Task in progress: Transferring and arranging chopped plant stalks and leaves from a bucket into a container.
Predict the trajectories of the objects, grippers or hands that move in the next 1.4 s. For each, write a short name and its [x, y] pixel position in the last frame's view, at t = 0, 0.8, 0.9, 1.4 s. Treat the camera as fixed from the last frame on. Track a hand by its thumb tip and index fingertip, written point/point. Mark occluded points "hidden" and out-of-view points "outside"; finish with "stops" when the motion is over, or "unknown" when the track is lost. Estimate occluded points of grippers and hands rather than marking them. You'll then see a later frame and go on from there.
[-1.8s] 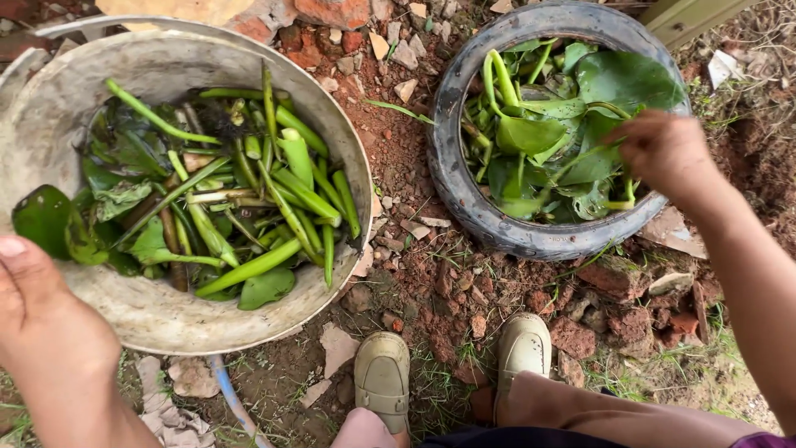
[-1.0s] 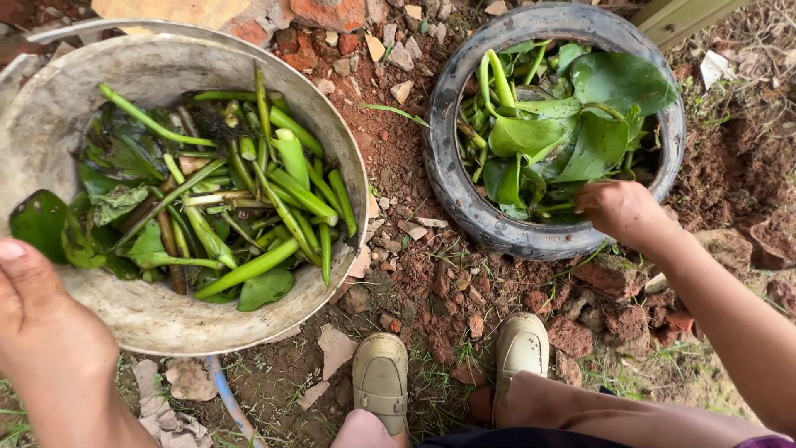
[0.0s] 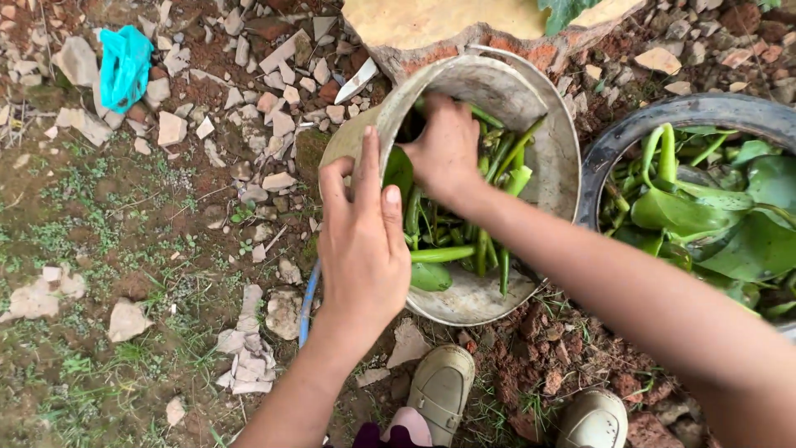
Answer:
dirty white plastic bucket: [463, 187] [457, 177] [450, 172] [442, 154]
bunch of broad green leaves: [417, 156] [466, 168] [466, 168] [452, 153]
left hand: [391, 191]/[369, 132] [360, 153]/[344, 106] [346, 145]/[333, 102] [333, 129]/[320, 88]
right hand: [392, 141]/[411, 119] [518, 164]/[522, 167] [533, 163]/[546, 173] [521, 144]/[520, 143]

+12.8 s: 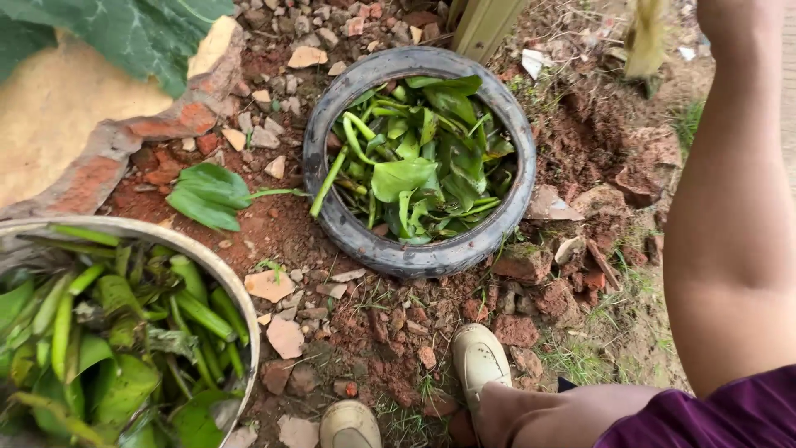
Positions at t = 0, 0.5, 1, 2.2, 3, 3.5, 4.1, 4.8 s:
dirty white plastic bucket: hidden [112, 329] [74, 419] [93, 356] [30, 367] [40, 363] [26, 402] [81, 319]
single broad green leaf: [211, 195] [202, 205] [192, 215] [219, 212] hidden hidden hidden hidden

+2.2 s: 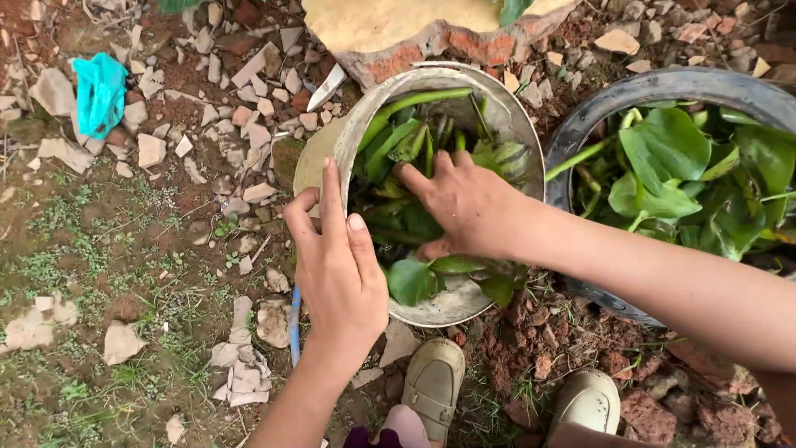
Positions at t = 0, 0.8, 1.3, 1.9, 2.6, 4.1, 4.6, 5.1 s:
dirty white plastic bucket: [429, 193] [380, 169] [361, 171] [345, 199] [330, 178] stops
pale green curved stalks with leaf: hidden hidden hidden hidden hidden [581, 166] [553, 159] [596, 139]
left hand: [351, 216]/[326, 161] [269, 188]/[249, 141] [250, 180]/[236, 144] [364, 170]/[346, 98] [569, 205]/[570, 190] [559, 199]/[538, 151] [566, 202]/[555, 149] [571, 196]/[565, 154]
right hand: [421, 259]/[400, 167] [525, 89]/[497, 78] [533, 124]/[536, 115] [721, 147]/[724, 133] [627, 207]/[636, 164] [576, 199]/[581, 198] [542, 208]/[548, 207] [581, 161]/[606, 132]

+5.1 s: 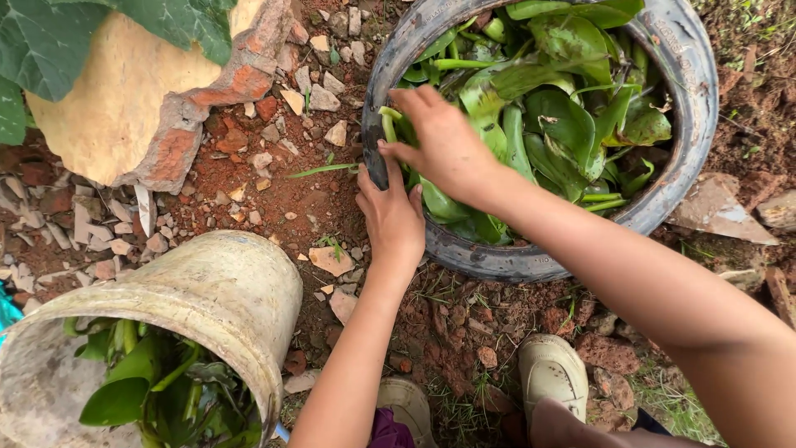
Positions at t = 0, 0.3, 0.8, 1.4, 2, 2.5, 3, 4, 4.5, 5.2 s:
dirty white plastic bucket: [152, 348] [152, 348] [152, 348] [152, 348] [152, 348] [152, 348] [152, 348] [152, 348] [152, 348] [216, 305]
pale green curved stalks with leaf: [393, 124] [409, 133] hidden hidden hidden hidden hidden hidden hidden hidden
left hand: [418, 186]/[385, 149] [418, 191]/[374, 146] [416, 200]/[378, 147] [443, 205]/[391, 144] [436, 208]/[376, 138] [437, 212]/[414, 158] [439, 215]/[414, 167] [439, 235]/[412, 168] [166, 389]/[66, 327] [53, 380]/[37, 347]
right hand: [394, 155]/[397, 111] [406, 148]/[416, 127] [389, 149]/[397, 161] [481, 146]/[463, 119] [425, 146]/[411, 135] [416, 139]/[411, 135] [413, 143]/[412, 142] [507, 170]/[490, 137] [535, 116]/[525, 101] [467, 201]/[458, 177]

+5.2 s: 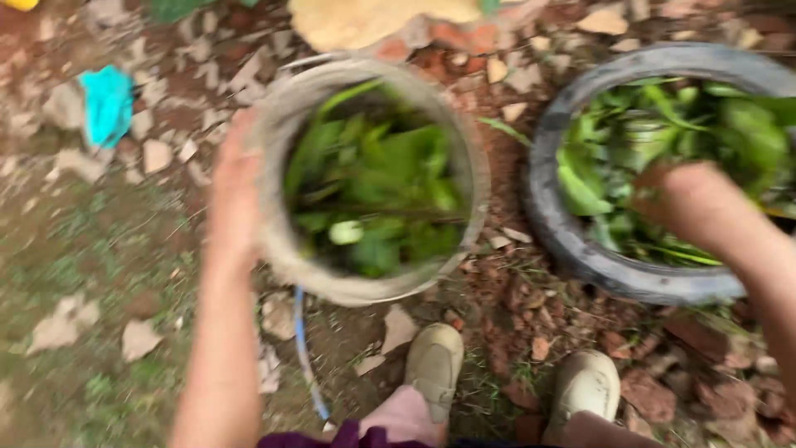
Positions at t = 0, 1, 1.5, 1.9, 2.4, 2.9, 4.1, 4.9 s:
dirty white plastic bucket: [371, 180] [424, 182] [332, 176] [322, 194] [310, 215] stops
bunch of leaves, stalks and dark roots: [379, 193] [491, 173] [659, 175] [765, 177] [758, 193] [714, 186] [725, 198] [727, 207]
left hand: [258, 150]/[248, 117] [388, 135]/[376, 93] [278, 124]/[277, 94] unknown
right hand: [627, 209]/[629, 188] [494, 176]/[486, 141] unknown

